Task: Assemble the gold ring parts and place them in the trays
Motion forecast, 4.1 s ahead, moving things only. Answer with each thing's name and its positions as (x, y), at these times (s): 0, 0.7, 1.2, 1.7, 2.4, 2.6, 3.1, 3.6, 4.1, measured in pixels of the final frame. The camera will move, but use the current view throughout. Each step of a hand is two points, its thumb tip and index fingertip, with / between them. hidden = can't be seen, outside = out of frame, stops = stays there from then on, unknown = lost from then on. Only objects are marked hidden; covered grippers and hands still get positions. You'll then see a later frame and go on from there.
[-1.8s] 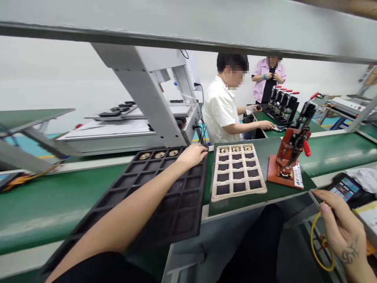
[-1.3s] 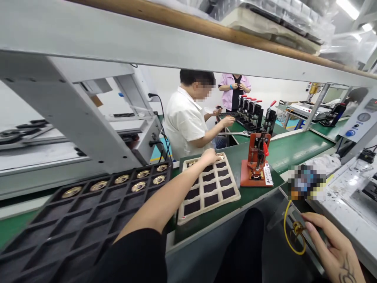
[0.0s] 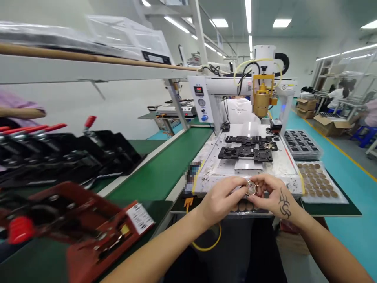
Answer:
gold ring case: (251, 188) (308, 159) (270, 145) (268, 141) (265, 136) stops
gold ring case: (269, 146) (262, 134) (256, 126) (229, 149) (253, 221) (254, 229) (252, 228) (256, 215) (239, 225)
round bronze disc: hidden hidden hidden hidden hidden hidden (260, 208) (272, 221) (257, 219)
left hand: (244, 194)/(254, 191) (273, 146)/(267, 144) (263, 132)/(262, 126) (233, 154)/(233, 147) (253, 231)/(256, 220) (253, 239)/(257, 227) (250, 238)/(255, 228) (257, 221)/(259, 211) (245, 232)/(242, 217)
right hand: (249, 197)/(249, 182) (305, 164)/(308, 156) (268, 147)/(271, 145) (265, 145)/(266, 145) (282, 197)/(285, 200) (263, 214)/(259, 213) (264, 228)/(257, 224) (278, 221)/(275, 220) (255, 216)/(260, 218)

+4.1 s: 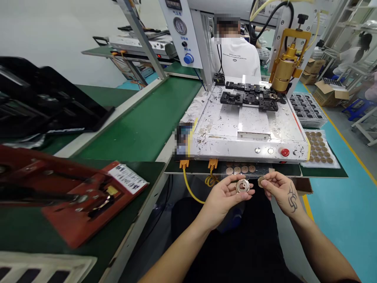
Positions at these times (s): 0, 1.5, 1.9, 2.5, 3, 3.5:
gold ring case: (243, 186) (241, 198) (241, 199) (242, 197) (237, 193) (226, 195)
round bronze disc: (261, 182) (241, 199) (239, 200) (241, 198) (236, 193) (226, 197)
left hand: (251, 194)/(244, 179) (236, 198)/(243, 187) (237, 200)/(245, 188) (240, 200)/(244, 186) (233, 198)/(233, 178) (226, 200)/(227, 194)
right hand: (261, 180)/(263, 181) (244, 195)/(248, 201) (243, 195)/(248, 201) (244, 194)/(248, 201) (237, 196)/(239, 197) (226, 196)/(228, 194)

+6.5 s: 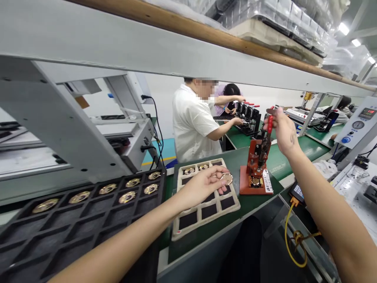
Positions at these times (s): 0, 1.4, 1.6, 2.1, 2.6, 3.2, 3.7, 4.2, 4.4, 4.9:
gold ring case: (226, 179) (291, 216) (292, 217) (293, 219) (294, 218) (274, 216) (105, 197) (100, 204) (98, 207) (98, 207)
gold ring case: (203, 167) (203, 167) (203, 167) (203, 167) (203, 167) (203, 167) (203, 167) (203, 167) (203, 167) (260, 185)
red-handled toggle press lever: (270, 124) (269, 157) stops
left hand: (231, 181)/(227, 173) (293, 216)/(284, 210) (295, 218)/(286, 212) (298, 221)/(286, 214) (298, 221)/(287, 214) (270, 212)/(264, 207) (118, 191)/(111, 193) (153, 181)/(152, 181) (200, 168)/(197, 165) (254, 181)/(257, 183)
right hand: (280, 116)/(263, 119) (296, 215)/(287, 211) (296, 215)/(288, 211) (298, 220)/(291, 215) (298, 220)/(291, 215) (287, 228)/(282, 219) (287, 236)/(284, 224) (282, 238)/(280, 230) (282, 237)/(279, 230) (312, 232)/(301, 224)

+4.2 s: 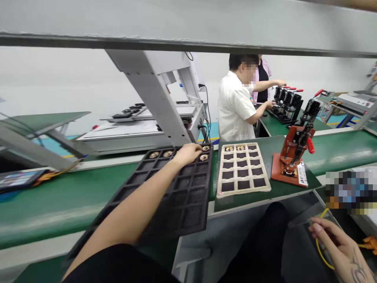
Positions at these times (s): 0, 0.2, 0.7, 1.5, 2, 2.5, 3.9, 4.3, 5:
gold ring case: (240, 148) (240, 148) (296, 172) hidden hidden outside outside stops
left hand: (205, 150)/(204, 150) (237, 147)/(236, 144) (289, 166)/(293, 169) outside outside unknown
right hand: (314, 229)/(311, 221) (314, 228)/(310, 221) (358, 237)/(342, 224) unknown

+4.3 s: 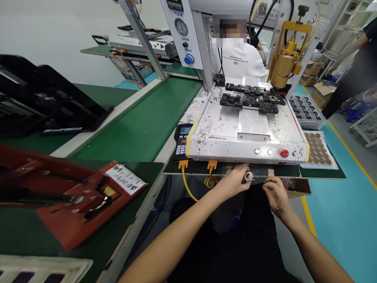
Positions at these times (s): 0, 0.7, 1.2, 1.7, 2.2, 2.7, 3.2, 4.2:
gold ring case: (249, 176) (235, 191) (232, 197) (232, 201) (234, 201) (229, 199) (208, 203) (115, 188)
round bronze disc: (265, 183) (252, 189) (246, 197) (233, 201) (235, 201) (229, 199) (208, 204) (115, 188)
left hand: (248, 182)/(251, 176) (234, 191)/(237, 182) (227, 197)/(235, 185) (228, 203)/(235, 189) (229, 203)/(237, 190) (227, 206)/(226, 187) (207, 208)/(208, 206) unknown
right hand: (266, 189)/(262, 188) (251, 184)/(254, 189) (248, 191)/(253, 199) (237, 197)/(241, 204) (238, 197)/(243, 204) (233, 201)/(230, 199) (210, 207)/(210, 196) (114, 199)/(114, 184)

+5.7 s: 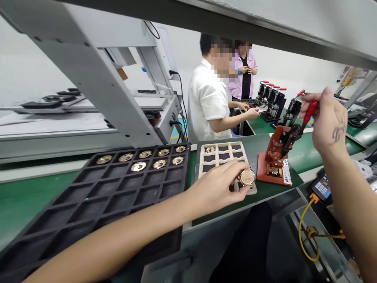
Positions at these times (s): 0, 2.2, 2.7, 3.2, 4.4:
gold ring case: (247, 177) hidden (114, 173) (114, 173) hidden
gold ring case: (210, 149) (210, 149) (210, 148) (274, 163) hidden
red-handled toggle press lever: (310, 112) (298, 147) (298, 147) (298, 147) hidden

